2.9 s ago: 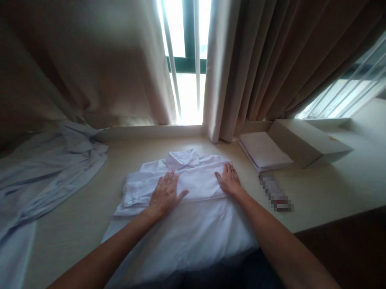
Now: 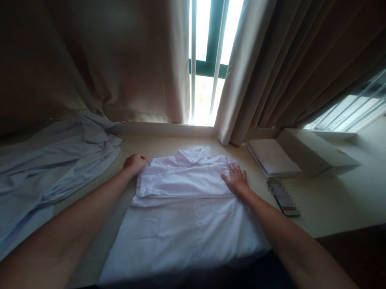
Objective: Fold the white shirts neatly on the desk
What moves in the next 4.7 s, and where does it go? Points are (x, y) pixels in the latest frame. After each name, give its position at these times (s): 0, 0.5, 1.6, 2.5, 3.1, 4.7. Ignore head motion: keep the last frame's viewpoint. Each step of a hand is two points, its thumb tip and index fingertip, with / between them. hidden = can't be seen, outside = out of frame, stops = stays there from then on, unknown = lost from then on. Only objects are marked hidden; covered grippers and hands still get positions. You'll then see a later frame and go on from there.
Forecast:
white collared shirt: (188, 209) (195, 208) (192, 214) (193, 226) (193, 211) (188, 214)
right hand: (223, 175)/(230, 165) (216, 168)/(222, 159) (218, 196)/(219, 182) (243, 217)/(245, 202) (235, 192)/(239, 181) (124, 206)/(134, 189)

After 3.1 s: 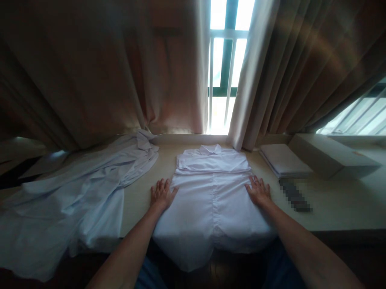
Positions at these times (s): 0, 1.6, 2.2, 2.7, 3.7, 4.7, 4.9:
white collared shirt: (213, 198) (210, 195) (210, 196) (208, 199) (217, 195) (217, 187) (220, 188)
left hand: (176, 187)/(168, 180) outside/(146, 285) (155, 269)/(159, 273) (144, 276)/(150, 275) unknown
right hand: (247, 185)/(251, 177) (167, 189)/(172, 179) (168, 190)/(171, 179) (168, 193)/(171, 180) (245, 202)/(247, 190) (278, 228)/(279, 229) (276, 235)/(272, 240)

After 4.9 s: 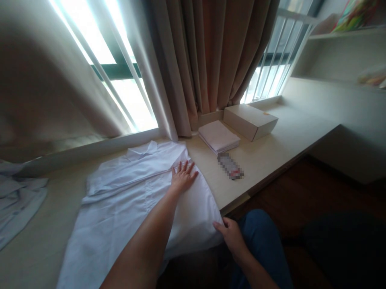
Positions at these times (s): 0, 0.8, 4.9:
white collared shirt: (142, 205) (142, 214) (147, 273)
right hand: (214, 222)/(214, 226) (235, 244)/(232, 254) outside

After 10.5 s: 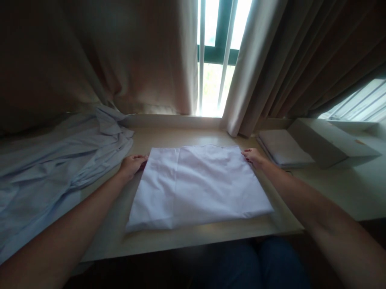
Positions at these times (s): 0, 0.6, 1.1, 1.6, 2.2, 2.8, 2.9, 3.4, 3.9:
left hand: (150, 159)/(147, 159) (152, 176)/(147, 181) (156, 177)/(151, 179) (157, 174)/(154, 178) (155, 178)/(150, 178) (156, 178)/(150, 180) (155, 176)/(150, 179) (154, 177)/(150, 177) (161, 167)/(155, 167)
right hand: (240, 153)/(242, 153) (243, 166)/(246, 166) (249, 163)/(251, 164) (251, 165)/(252, 169) (252, 168)/(254, 169) (252, 169)/(254, 169) (252, 169)/(255, 169) (254, 169)/(256, 167) (250, 164)/(253, 166)

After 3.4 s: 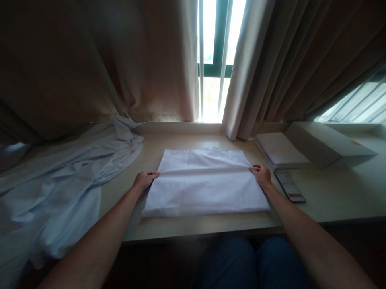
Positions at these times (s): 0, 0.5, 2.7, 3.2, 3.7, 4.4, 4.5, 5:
left hand: (161, 175)/(158, 176) (167, 166)/(162, 167) (168, 154)/(163, 155) unknown

